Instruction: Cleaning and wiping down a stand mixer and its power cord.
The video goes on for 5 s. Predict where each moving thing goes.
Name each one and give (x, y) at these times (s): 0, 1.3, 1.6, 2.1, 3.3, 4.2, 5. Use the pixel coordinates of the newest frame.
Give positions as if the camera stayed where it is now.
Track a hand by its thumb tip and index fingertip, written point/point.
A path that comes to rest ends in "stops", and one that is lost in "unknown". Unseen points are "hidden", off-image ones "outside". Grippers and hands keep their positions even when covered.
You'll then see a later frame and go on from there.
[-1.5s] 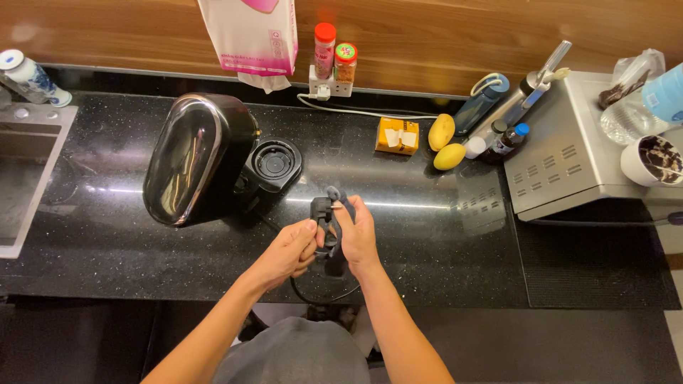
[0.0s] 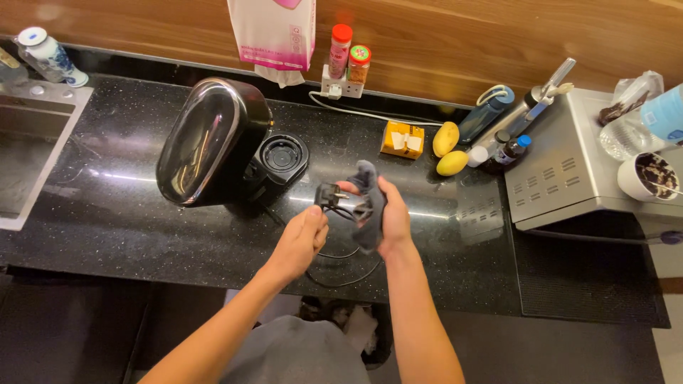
dark grey cleaning cloth: (368, 206) (381, 254) (336, 253) (104, 240) outside outside (10, 187)
black power cord with plug: (331, 237) (308, 228) (287, 227) (242, 201) hidden hidden hidden
left hand: (316, 208)/(317, 233) (314, 208)/(316, 191) (299, 212)/(299, 195) (77, 250)/(102, 246) outside outside (20, 195)/(40, 195)
right hand: (382, 180)/(360, 178) (395, 238)/(386, 230) (352, 235)/(337, 229) (111, 211)/(105, 205) outside outside/(2, 123) outside

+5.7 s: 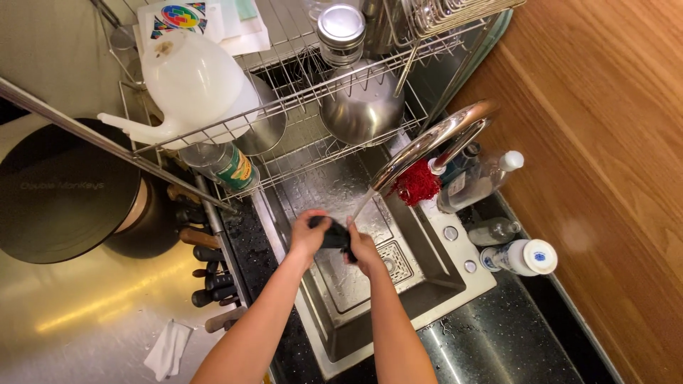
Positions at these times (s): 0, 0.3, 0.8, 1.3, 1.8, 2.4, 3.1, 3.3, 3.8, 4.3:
dark grey cleaning cloth: (335, 235) (337, 236) (323, 249) (333, 249) (331, 239) (344, 251) (327, 244) (340, 256) (342, 253) (330, 253)
left hand: (332, 225)/(330, 218) (334, 220)/(342, 225) (331, 227)/(328, 243) (339, 225)/(341, 229) (329, 217)/(336, 237) (354, 243)/(356, 234) (328, 228)/(344, 231) (339, 237)/(349, 245) (353, 241)/(352, 230) (326, 223)/(330, 225)
right hand: (351, 218)/(342, 240) (325, 228)/(330, 242) (329, 215)/(341, 231) (351, 229)/(344, 238) (338, 225)/(334, 236) (359, 236)/(347, 237) (327, 240)/(326, 246) (353, 226)/(354, 231) (362, 230)/(341, 240) (331, 233)/(331, 245)

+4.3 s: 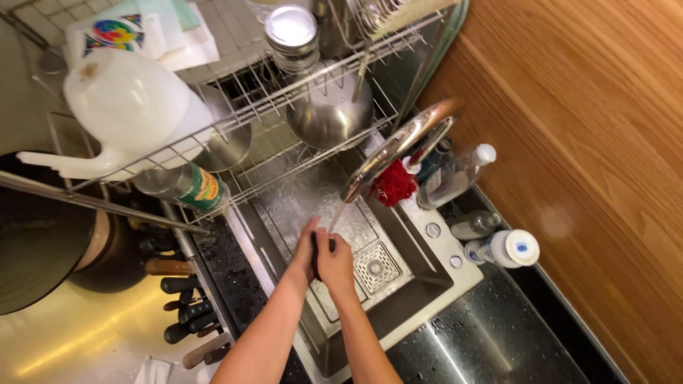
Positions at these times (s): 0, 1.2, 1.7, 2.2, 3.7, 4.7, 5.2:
dark grey cleaning cloth: (318, 252) (331, 241) (317, 247) (311, 257) (312, 268) (316, 267) (285, 264)
left hand: (312, 220)/(317, 222) (327, 221)/(333, 229) (315, 211)/(323, 229) (304, 222)/(319, 233) (320, 234)/(336, 244) (313, 244)/(322, 248) (289, 222)/(302, 233)
right hand: (317, 232)/(319, 244) (339, 205)/(344, 214) (323, 221)/(325, 232) (320, 228)/(315, 240) (327, 239)/(324, 250) (333, 215)/(335, 225) (297, 240)/(299, 254)

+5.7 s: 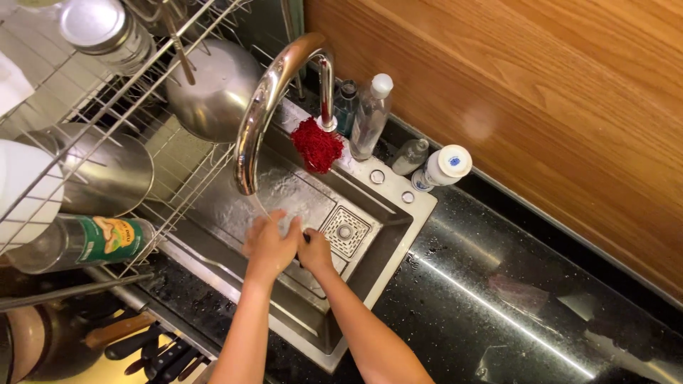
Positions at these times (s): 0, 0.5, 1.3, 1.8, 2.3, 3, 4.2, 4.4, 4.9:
dark grey cleaning cloth: (304, 241) (279, 263) (290, 241) (288, 249) (296, 268) (301, 253) (291, 256) (286, 260) (292, 282)
left hand: (296, 221)/(280, 212) (352, 161)/(323, 150) (266, 264)/(259, 247) (288, 251)/(279, 237) (272, 281)/(308, 245) (305, 265)/(292, 227) (292, 273)/(282, 266) (294, 282)/(285, 277) (269, 287)/(301, 260)
right hand: (295, 231)/(300, 241) (298, 255)/(302, 254) (308, 246)/(306, 222) (277, 273)/(278, 258) (291, 274)/(298, 275) (296, 264)/(304, 255) (299, 255)/(298, 253) (291, 261)/(292, 254) (287, 312)/(297, 287)

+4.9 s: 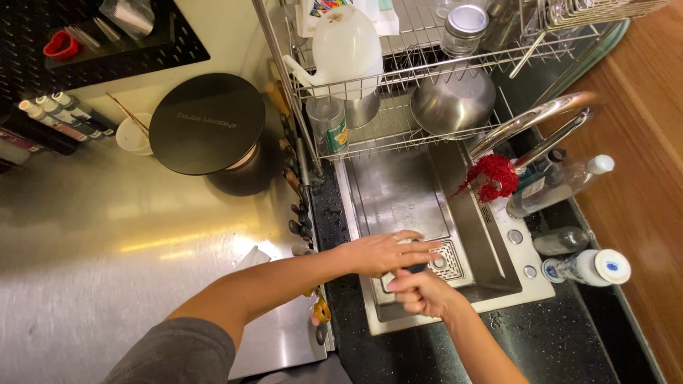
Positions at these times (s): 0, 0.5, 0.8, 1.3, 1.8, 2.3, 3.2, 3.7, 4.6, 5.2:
dark grey cleaning cloth: (410, 271) (406, 262) (397, 269) (405, 267) (421, 267) (430, 255) (440, 306) outside outside outside
left hand: (396, 260)/(437, 257) (397, 272)/(393, 264) (403, 289)/(397, 292) (415, 278)/(394, 282) (413, 263)/(390, 255) (419, 244)/(411, 227) (429, 295)/(429, 286) outside outside outside
right hand: (392, 287)/(409, 277) (407, 270)/(408, 268) (404, 266)/(409, 264) (402, 248)/(409, 258) (410, 278)/(431, 274) (420, 255)/(424, 262) (425, 334)/(439, 329) outside outside outside

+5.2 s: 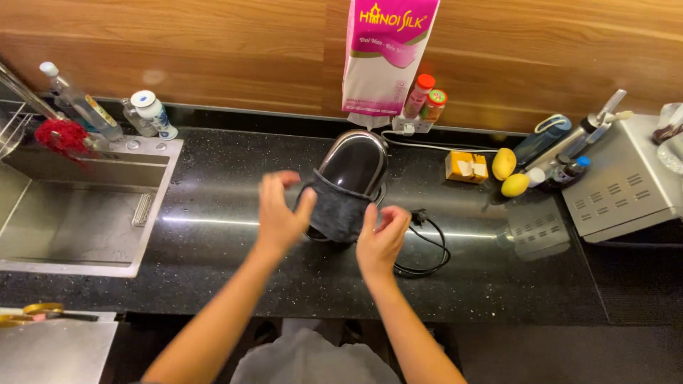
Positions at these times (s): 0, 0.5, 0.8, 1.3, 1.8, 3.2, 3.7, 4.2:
dark grey cleaning cloth: (338, 210) (359, 154) (350, 156) (352, 168) (368, 143) (322, 207) (340, 149) (296, 243)
left hand: (312, 193)/(296, 177) (346, 161)/(323, 131) (333, 185)/(323, 146) (333, 191)/(321, 158) (362, 130)/(354, 149) (318, 235)/(307, 206) (350, 201)/(343, 158) (285, 273)/(279, 235)
right hand: (370, 208)/(385, 209) (362, 166)/(394, 157) (341, 184)/(362, 148) (342, 187)/(364, 156) (379, 135)/(376, 140) (345, 197)/(374, 179) (357, 164)/(357, 143) (281, 252)/(308, 244)

